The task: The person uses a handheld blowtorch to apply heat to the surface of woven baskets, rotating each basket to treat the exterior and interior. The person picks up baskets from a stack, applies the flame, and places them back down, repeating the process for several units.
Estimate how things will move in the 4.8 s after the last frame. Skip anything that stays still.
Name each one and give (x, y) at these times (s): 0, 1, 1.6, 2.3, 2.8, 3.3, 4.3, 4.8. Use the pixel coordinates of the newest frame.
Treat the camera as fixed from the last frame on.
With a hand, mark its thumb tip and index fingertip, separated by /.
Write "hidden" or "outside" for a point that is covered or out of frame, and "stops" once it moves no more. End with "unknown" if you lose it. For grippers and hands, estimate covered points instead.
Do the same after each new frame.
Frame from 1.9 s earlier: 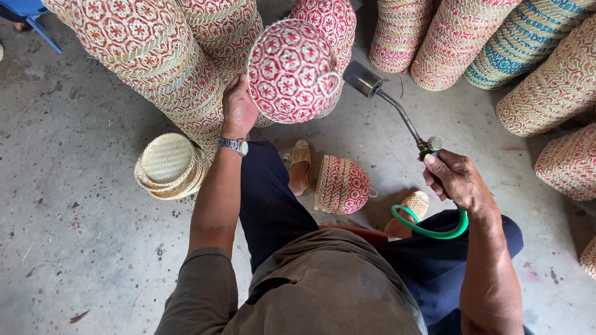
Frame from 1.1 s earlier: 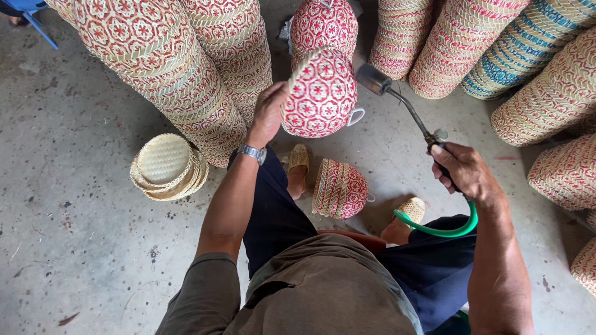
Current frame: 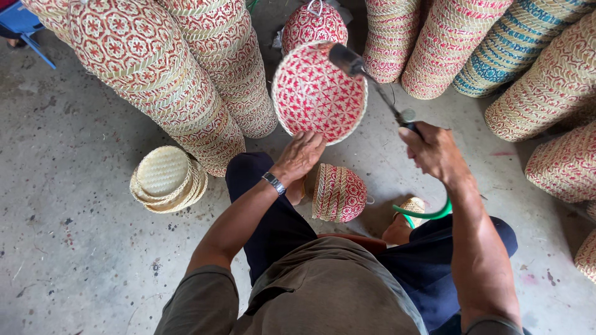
blowtorch with green hose: (389, 102) (422, 113) (366, 151) (356, 150) (358, 172) (378, 154) (379, 157) (383, 156)
red patterned woven basket: (319, 93) (366, 169) (343, 120) (317, 101) (290, 91) (296, 90) (330, 111) (329, 110)
left hand: (316, 147)/(320, 139) (332, 147)/(319, 137) (310, 144)/(308, 133) (297, 139)/(284, 125) (280, 130)/(269, 121) (277, 126)/(270, 117) (297, 124)/(295, 117) (293, 118)/(294, 113)
right hand: (402, 133)/(409, 150) (406, 155)/(421, 157) (377, 179)/(382, 181) (366, 178)/(370, 181) (377, 197)/(381, 197) (393, 181)/(397, 187) (390, 180)/(397, 187) (397, 182)/(403, 184)

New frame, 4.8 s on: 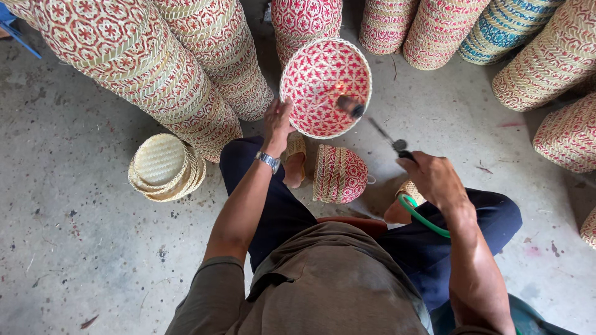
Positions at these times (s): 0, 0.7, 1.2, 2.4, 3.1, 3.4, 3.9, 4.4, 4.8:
blowtorch with green hose: (386, 135) (404, 152) (441, 129) (383, 123) (434, 84) (441, 82) (408, 116) (375, 126) (401, 134)
red patterned woven basket: (326, 88) (313, 92) (303, 77) (339, 91) (366, 99) (369, 107) (319, 80) (324, 81) (296, 82)
left hand: (288, 100)/(290, 95) (273, 95)/(277, 97) (253, 74)/(249, 58) (312, 125)/(302, 110) (332, 138)/(320, 123) (347, 173)/(349, 145) (309, 137)/(308, 133) (303, 134)/(305, 129) (295, 105)/(292, 105)
right hand: (401, 162)/(407, 163) (424, 176)/(426, 191) (456, 157)/(453, 179) (390, 153)/(398, 160) (406, 114)/(424, 123) (417, 117)/(427, 127) (423, 147)/(422, 158) (388, 153)/(392, 157) (417, 163)/(420, 180)

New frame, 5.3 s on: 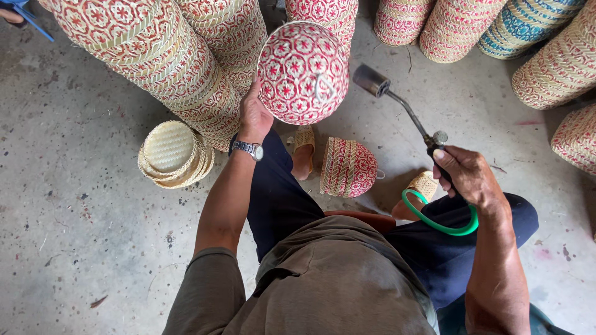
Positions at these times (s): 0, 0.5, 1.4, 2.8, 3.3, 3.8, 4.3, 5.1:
blowtorch with green hose: (416, 121) (428, 100) (502, 71) (433, 10) outside (405, 3) outside (476, 55)
red patterned woven basket: (303, 73) (314, 78) outside outside stops
left hand: (254, 79)/(268, 72) (272, 85)/(284, 79) outside (348, 128)/(343, 109) (348, 108)/(344, 87) (346, 106)/(341, 86) (345, 106)/(341, 85) (350, 157)/(345, 138)
right hand: (436, 151)/(436, 173) (442, 139)/(437, 156) (498, 103)/(483, 111) (445, 35)/(442, 60) outside/(429, 1) (420, 27)/(423, 49) (423, 8)/(423, 31) (478, 81)/(466, 102)

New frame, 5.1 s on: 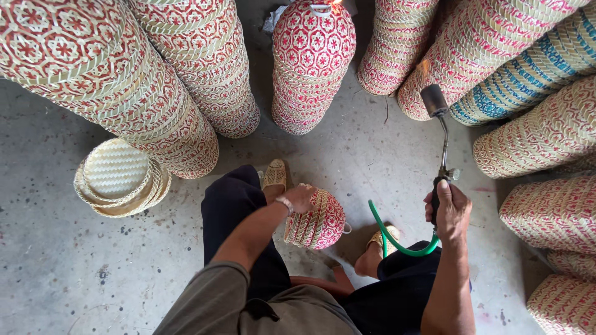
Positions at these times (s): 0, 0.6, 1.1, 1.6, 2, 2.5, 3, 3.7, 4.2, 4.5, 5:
blowtorch with green hose: (444, 154) (464, 168) (458, 170) (444, 173) (392, 186) (399, 211) (418, 211) (371, 193) (408, 214) (409, 219) (386, 225)
red patterned woven basket: hidden hidden (308, 225) (308, 218) (329, 226) (322, 240) (330, 205) (317, 223) (329, 204) (296, 166) (269, 141)
small stack of nested red woven baskets: (315, 219) (315, 230) (315, 236) (328, 222) (349, 230) (342, 256) (294, 271) stops
left hand: (316, 208)/(314, 186) (319, 218)/(309, 216) (322, 244)/(321, 241) (329, 218)/(328, 217) (351, 212)/(349, 218) (350, 228)/(339, 236) (330, 215)/(325, 218) (340, 218)/(342, 223) (307, 206)/(311, 207) (263, 145)/(259, 161) (212, 110)/(216, 129)
right hand: (443, 180)/(431, 194) (458, 196)/(445, 210) (453, 196)/(441, 211) (422, 205)/(428, 214) (356, 222)/(389, 223) (360, 233)/(391, 242) (388, 232)/(399, 246) (345, 222)/(369, 230) (388, 235)/(392, 247) (403, 256)/(403, 264) (399, 263)/(406, 274)

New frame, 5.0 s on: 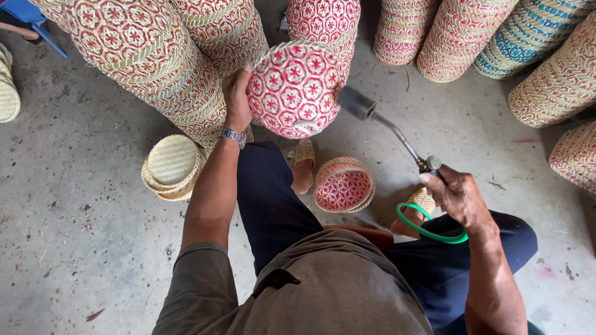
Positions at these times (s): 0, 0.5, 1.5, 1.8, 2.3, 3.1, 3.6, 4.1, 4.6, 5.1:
blowtorch with green hose: (408, 146) (403, 150) (395, 149) (406, 141) (416, 133) (390, 150) (408, 148) (432, 137) (427, 120) (429, 110)
red patterned woven basket: (293, 90) (296, 81) (292, 66) (296, 73) (307, 92) (322, 90) (311, 83) (317, 82) (307, 76) (323, 80)
left hand: (244, 67)/(249, 86) (237, 74)/(255, 69) (242, 92)/(261, 77) (243, 81)/(258, 76) (272, 78)/(276, 94) (295, 96)/(303, 92) (274, 89)/(284, 83) (269, 81)/(279, 79) (315, 112)/(320, 101) (318, 134)/(326, 125)
right hand: (424, 176)/(435, 189) (419, 178)/(430, 192) (405, 180)/(415, 189) (416, 173)/(425, 186) (428, 162)/(436, 179) (409, 177)/(424, 183) (418, 179)/(428, 190) (444, 162)/(451, 183) (438, 156)/(449, 171) (436, 142)/(444, 155)

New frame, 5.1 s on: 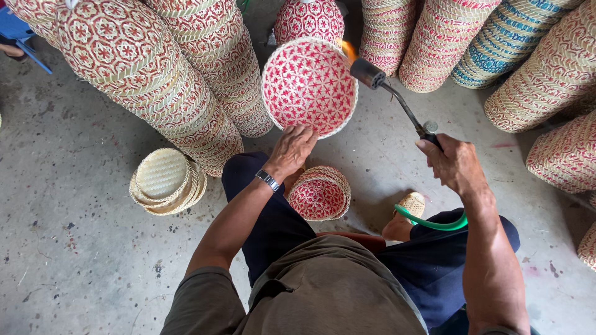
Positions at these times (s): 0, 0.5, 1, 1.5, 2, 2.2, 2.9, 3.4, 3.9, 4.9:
blowtorch with green hose: (410, 114) (416, 94) (430, 100) (420, 116) (362, 151) (359, 160) (370, 161) (388, 139) (393, 146) (407, 135)
red patterned woven basket: (309, 88) (340, 103) (371, 153) (354, 147) (340, 114) (330, 107) (296, 93) (308, 101) (300, 92) (313, 108)
left hand: (306, 141)/(314, 132) (341, 155)/(350, 144) (345, 135)/(330, 107) (313, 148)/(316, 147) (310, 145)/(306, 130) (306, 143)/(297, 128) (289, 137)/(271, 121) (295, 140)/(285, 126) (287, 132)/(279, 119) (281, 128)/(281, 117)
right hand: (419, 143)/(427, 155) (393, 132)/(406, 140) (411, 142)/(426, 145) (416, 151)/(421, 159) (377, 179)/(384, 178) (377, 197)/(380, 179) (385, 191)/(391, 191) (401, 168)/(406, 172) (405, 179)/(411, 193) (420, 159)/(426, 180)

